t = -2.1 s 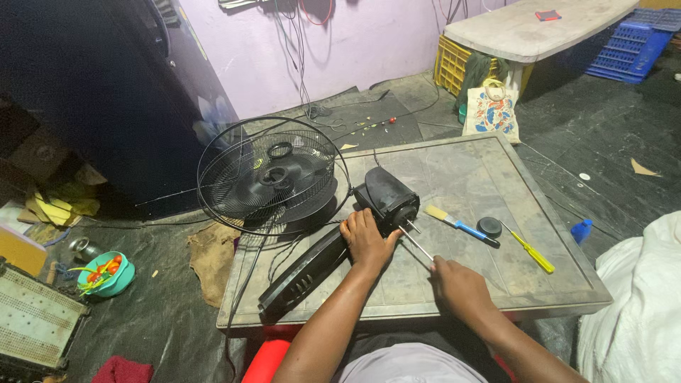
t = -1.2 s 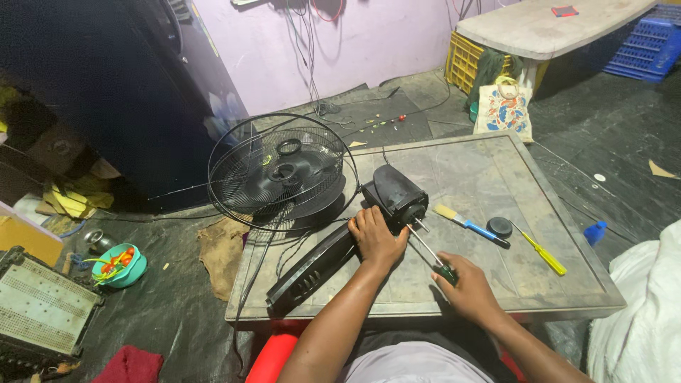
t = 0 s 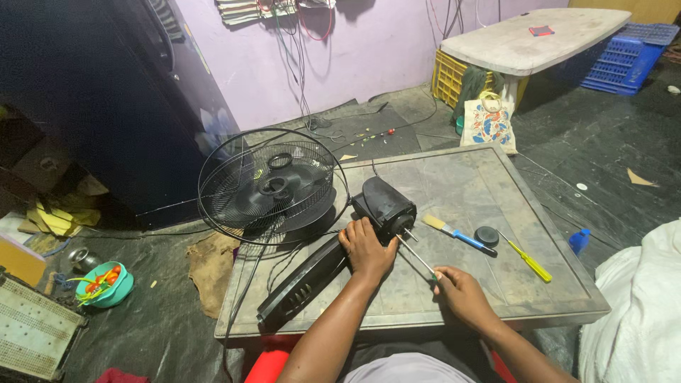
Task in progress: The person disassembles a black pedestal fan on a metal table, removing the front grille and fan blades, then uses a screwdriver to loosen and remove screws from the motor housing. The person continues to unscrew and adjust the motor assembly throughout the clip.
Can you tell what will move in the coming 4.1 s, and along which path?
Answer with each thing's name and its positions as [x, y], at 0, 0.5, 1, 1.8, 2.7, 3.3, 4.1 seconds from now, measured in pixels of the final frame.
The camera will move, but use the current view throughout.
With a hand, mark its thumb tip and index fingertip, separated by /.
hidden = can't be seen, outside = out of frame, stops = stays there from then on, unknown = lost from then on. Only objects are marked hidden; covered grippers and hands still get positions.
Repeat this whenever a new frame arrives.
right hand: [435, 275]/[428, 273] [439, 273]/[430, 273] [438, 278]/[435, 270] [448, 284]/[437, 264] [435, 283]/[437, 274] [435, 282]/[438, 271] [434, 279]/[438, 283]

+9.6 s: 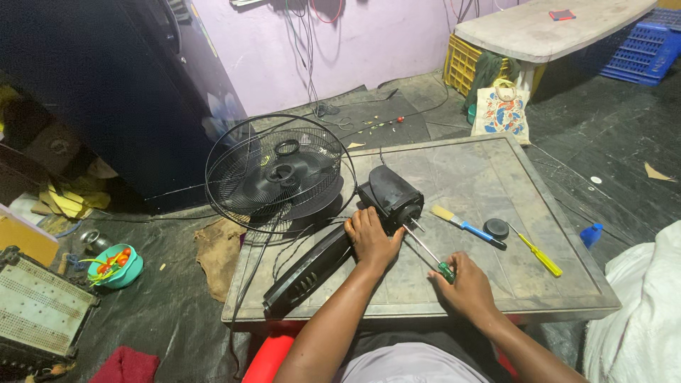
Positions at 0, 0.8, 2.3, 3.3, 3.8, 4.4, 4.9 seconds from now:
right hand: [434, 273]/[451, 265] [437, 271]/[450, 269] [442, 262]/[446, 279] [432, 272]/[438, 268] [437, 260]/[435, 265] [434, 265]/[440, 264] [433, 259]/[430, 275]

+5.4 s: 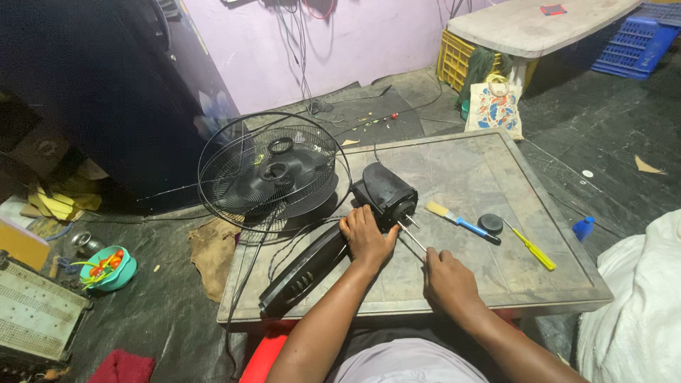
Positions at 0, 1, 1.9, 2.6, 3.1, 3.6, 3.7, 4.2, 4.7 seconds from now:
green-handled screwdriver: [425, 250] [430, 254] [449, 254] [448, 255] [450, 253] [451, 246] [450, 246] [458, 253] [451, 252]
left hand: [398, 227]/[366, 205] [397, 228]/[367, 207] [360, 234]/[345, 220] [359, 231]/[345, 221] [413, 201]/[401, 178] [427, 202]/[405, 191] stops
right hand: [425, 264]/[430, 258] [426, 261]/[429, 264] [454, 268]/[462, 268] [451, 267]/[462, 266] [453, 265]/[462, 265] [458, 260]/[459, 257] [455, 257]/[456, 252] [466, 266]/[468, 263] [461, 264]/[463, 258]

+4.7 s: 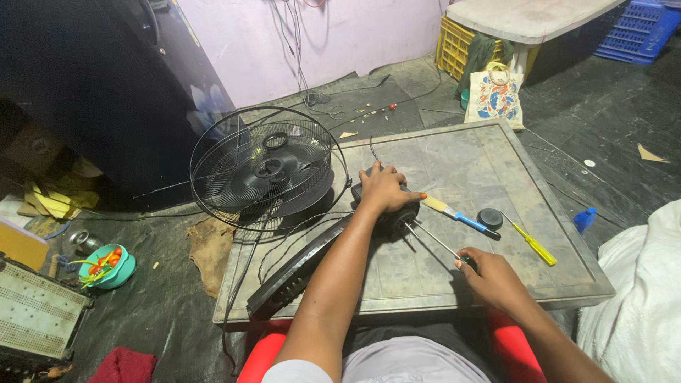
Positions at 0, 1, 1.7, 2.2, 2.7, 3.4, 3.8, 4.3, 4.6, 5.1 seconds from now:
left hand: [425, 200]/[403, 187] [424, 200]/[402, 187] [423, 200]/[402, 187] [424, 201]/[402, 187] [422, 201]/[400, 189] [418, 222]/[421, 220] [419, 226]/[423, 222] [417, 222]/[421, 221] [417, 226]/[420, 222] [416, 227]/[420, 221]
right hand: [459, 263]/[462, 256] [452, 256]/[441, 258] [451, 264]/[454, 253] [451, 251]/[451, 254] [456, 250]/[447, 252] [450, 254]/[459, 245] [475, 238]/[466, 245] [463, 267]/[476, 271] [461, 257]/[461, 266] [454, 262]/[465, 264]

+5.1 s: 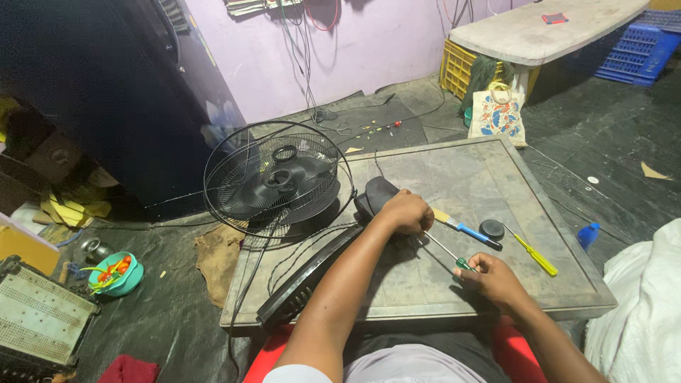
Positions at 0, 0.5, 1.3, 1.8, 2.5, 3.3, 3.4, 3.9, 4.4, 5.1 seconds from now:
right hand: [456, 271]/[467, 274] [462, 265]/[468, 258] [468, 256]/[459, 260] [464, 270]/[460, 256] [456, 270]/[456, 255] [465, 259]/[450, 263] [466, 259]/[451, 262] [451, 273]/[453, 261] [458, 263]/[455, 271] [458, 268]/[459, 282]

